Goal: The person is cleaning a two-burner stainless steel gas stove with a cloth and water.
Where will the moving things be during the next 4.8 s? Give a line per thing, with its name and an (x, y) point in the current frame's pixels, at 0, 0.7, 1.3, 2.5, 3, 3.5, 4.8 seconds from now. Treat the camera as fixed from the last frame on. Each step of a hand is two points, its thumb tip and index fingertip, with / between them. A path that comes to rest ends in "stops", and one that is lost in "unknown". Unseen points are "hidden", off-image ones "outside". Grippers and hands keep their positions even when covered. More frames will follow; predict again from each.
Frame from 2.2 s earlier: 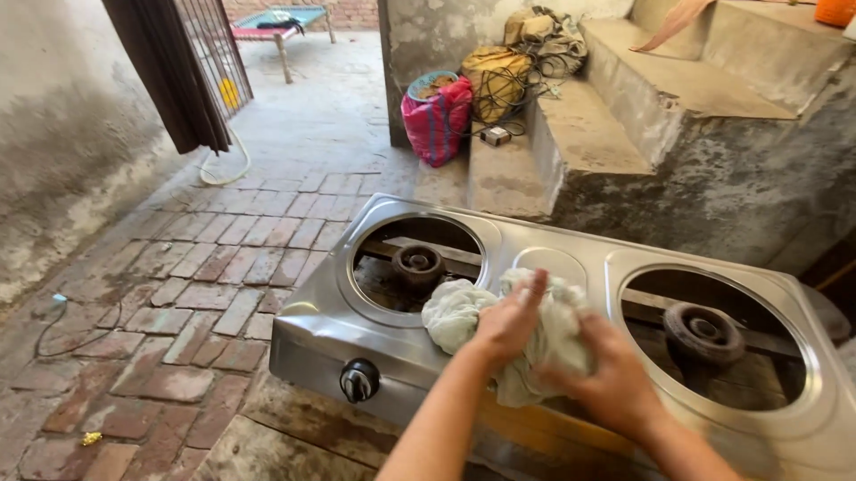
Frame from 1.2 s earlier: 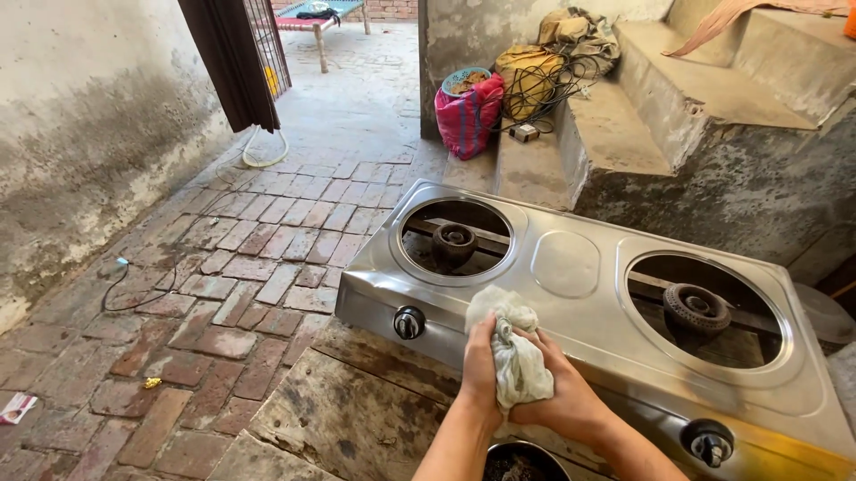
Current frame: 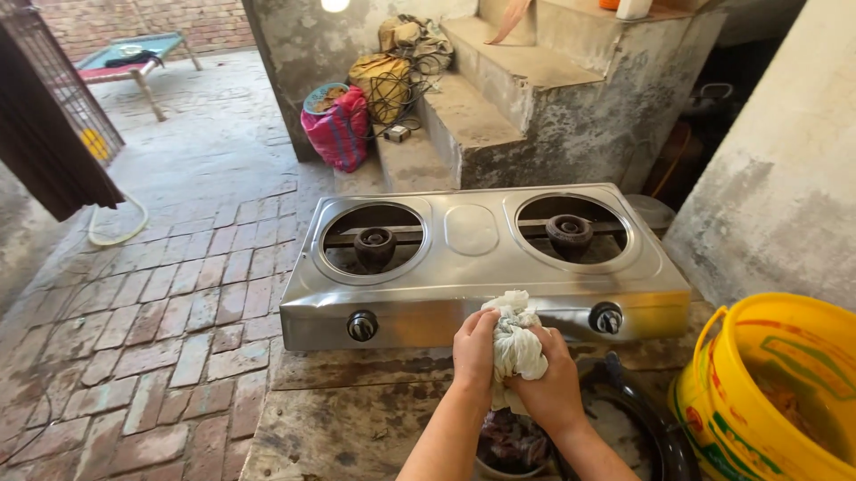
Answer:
pale green-white cloth: (516, 345) (583, 416) (588, 410) (506, 274) (502, 286) (523, 286) (439, 253)
black ring-shaped pan support: (629, 421) (629, 421) (637, 464) (493, 216) (499, 214) (521, 217) (451, 203)
left hand: (494, 312)/(503, 306) (562, 364)/(560, 377) (556, 365)/(563, 371) (471, 258)/(464, 239) (482, 273)/(480, 254) (482, 268)/(484, 258) (426, 256)/(429, 248)
right hand: (505, 377)/(519, 327) (581, 434)/(602, 394) (589, 426)/(595, 384) (525, 293)/(507, 252) (521, 300)/(498, 264) (551, 299)/(522, 284) (455, 279)/(438, 223)

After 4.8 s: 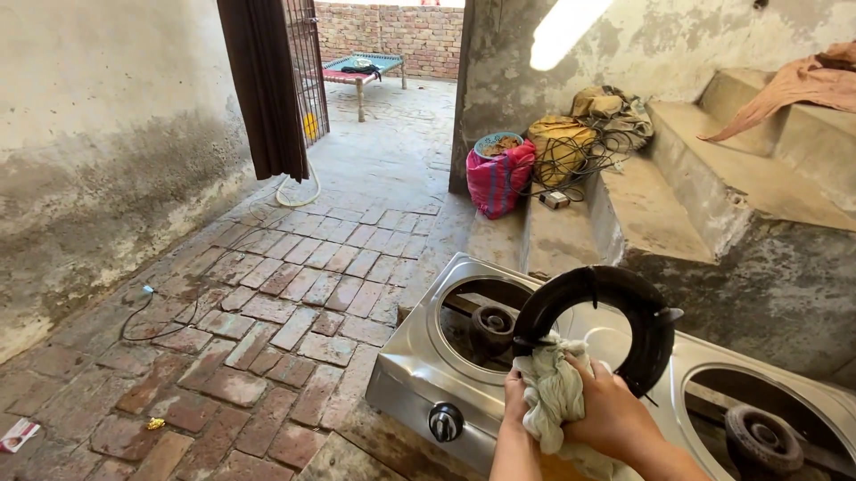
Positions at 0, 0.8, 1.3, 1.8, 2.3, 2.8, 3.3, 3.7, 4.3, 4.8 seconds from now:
pale green-white cloth: (552, 385) (566, 394) (570, 399) (589, 348) (595, 289) (574, 280) (564, 274) (614, 255) (573, 309) (568, 303)
black ring-shaped pan support: (594, 334) (604, 330) (616, 343) (609, 314) (569, 347) (567, 334) (552, 325) (548, 307) (541, 322) (533, 325)
left hand: (530, 358)/(537, 350) (538, 359)/(537, 338) (549, 335)/(546, 321) (529, 328)/(531, 321) (533, 308)/(537, 305) (530, 295)/(532, 297) (532, 296)/(535, 292) (518, 278)/(523, 277) (529, 279)/(534, 276) (532, 286)/(536, 280)
right hand: (561, 431)/(564, 345) (574, 403)/(587, 357) (576, 436)/(589, 371) (596, 362)/(614, 341) (618, 316)/(631, 258) (580, 294)/(571, 260) (573, 279)/(573, 254) (584, 247)/(586, 234) (564, 284)/(564, 253) (571, 280)/(556, 252)

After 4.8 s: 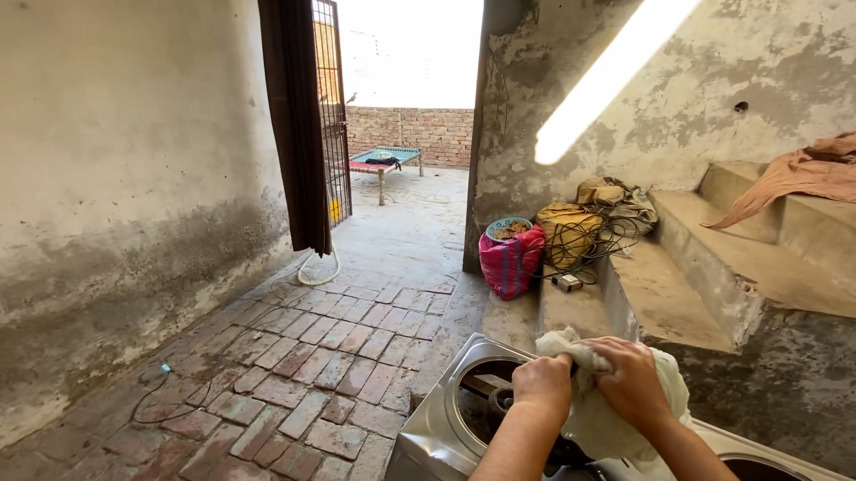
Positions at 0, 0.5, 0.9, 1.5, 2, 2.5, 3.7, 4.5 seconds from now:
pale green-white cloth: (599, 398) (639, 377) (616, 406) (621, 388) (618, 391) (564, 413) (609, 346) (638, 320)
black ring-shaped pan support: (564, 421) (578, 411) (570, 411) (555, 399) (557, 402) (551, 387) (530, 370) (607, 424)
left hand: (561, 379)/(565, 372) (552, 379)/(553, 369) (552, 372)/(556, 366) (590, 376)/(590, 338) (613, 404)/(589, 349) (548, 409)/(524, 345) (458, 353)/(441, 358) (576, 339)/(588, 357)
right hand: (601, 373)/(582, 344) (673, 339)/(659, 339) (638, 390)/(633, 349) (640, 371)/(633, 338) (632, 404)/(639, 357) (588, 387)/(562, 382) (632, 343)/(620, 336) (665, 323)/(660, 307)

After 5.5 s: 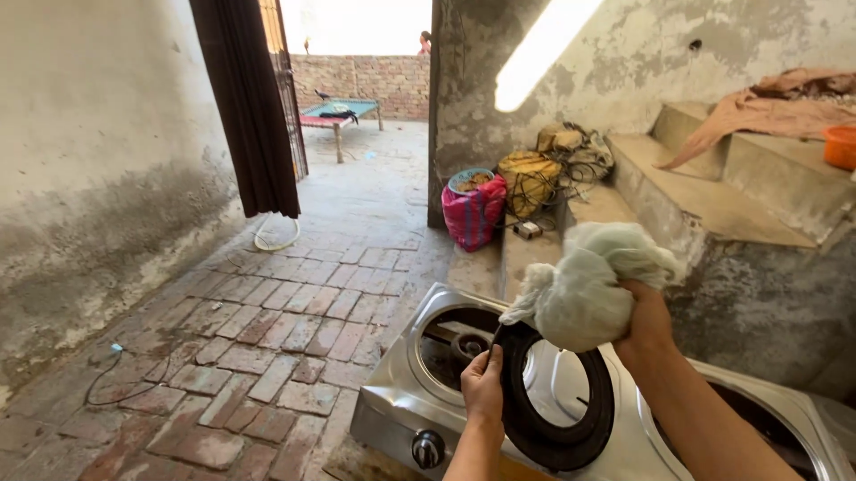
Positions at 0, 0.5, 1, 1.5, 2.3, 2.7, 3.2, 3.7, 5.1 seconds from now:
pale green-white cloth: (588, 285) (542, 364) (521, 376) (527, 370) (499, 336) (537, 433) (505, 389) (521, 347) (542, 408)
black ring-shaped pan support: (555, 394) (580, 437) (582, 422) (586, 421) (617, 408) (629, 376) (611, 371) (621, 399) (596, 410)
left hand: (495, 344)/(510, 352) (510, 402)/(504, 393) (523, 341)/(513, 338) (508, 340)/(490, 332) (460, 327)/(460, 329) (560, 402)/(556, 379) (571, 374)/(553, 368) (523, 288)/(514, 301) (586, 470)/(576, 421)
right hand: (623, 276)/(614, 261) (559, 339)/(552, 329) (520, 404)/(538, 384) (534, 470)/(553, 429) (605, 465)/(603, 412) (616, 424)/(627, 377) (589, 412)/(604, 374) (574, 436)/(588, 391) (565, 426)/(569, 388)

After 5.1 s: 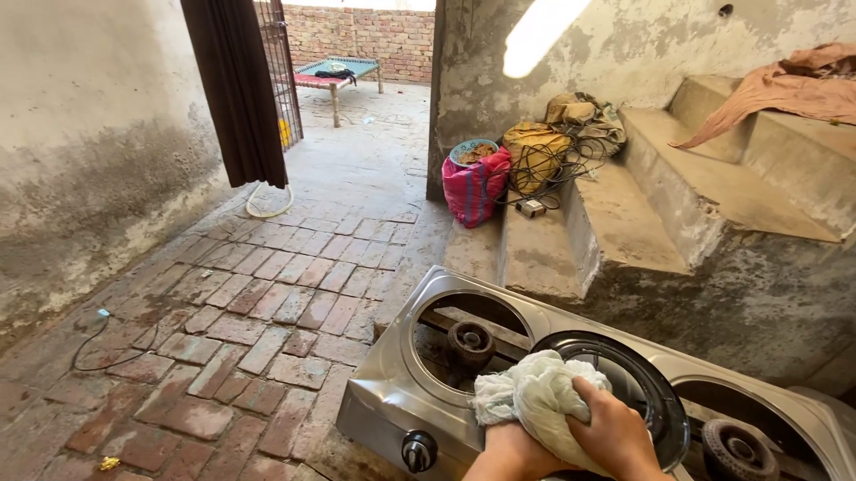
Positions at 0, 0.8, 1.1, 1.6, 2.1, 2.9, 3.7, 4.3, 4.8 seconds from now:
pale green-white cloth: (546, 398) (569, 376) (557, 370) (567, 372) (589, 356) (570, 346) (571, 335) (588, 333) (630, 330)
black ring-shaped pan support: (605, 404) (606, 409) (598, 399) (604, 399) (606, 401) (611, 372) (613, 378) (608, 377) (605, 379)
left hand: (590, 466)/(582, 413) (582, 467)/(526, 382) (577, 458)/(519, 386) (582, 460)/(515, 383) (587, 446)/(522, 364) (569, 399)/(537, 374) (572, 409)/(533, 368) stops
right hand: (570, 419)/(576, 379) (571, 437)/(544, 394) (560, 418)/(535, 369) (549, 384)/(547, 348) (584, 370)/(592, 327) (553, 370)/(561, 344) (583, 361)/(556, 342) (570, 353)/(581, 313) (662, 315)/(660, 312)

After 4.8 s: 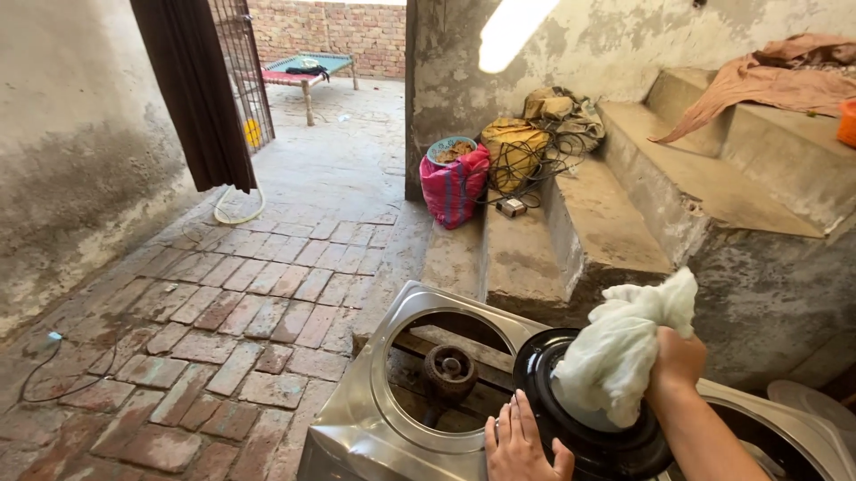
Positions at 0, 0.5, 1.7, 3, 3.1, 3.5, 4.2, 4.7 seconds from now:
pale green-white cloth: (619, 347) (540, 381) (626, 382) (524, 417) (525, 416) (556, 384) (588, 404) (573, 396)
black ring-shaped pan support: (595, 404) (603, 398) (597, 405) (599, 408) (597, 404) (601, 405) (586, 371) (582, 358)
left hand: (555, 440)/(516, 390) outside/(536, 420) (594, 473)/(512, 394) (538, 445)/(530, 407) (535, 446)/(528, 408) (537, 434)/(525, 405) (542, 414)/(526, 374) (556, 404)/(532, 355)
right hand: (653, 331)/(650, 327) (560, 415)/(537, 378) (657, 439)/(633, 368) (554, 436)/(544, 384) (547, 457)/(530, 395) (576, 409)/(580, 370) (584, 407)/(606, 360) (593, 363)/(593, 346)

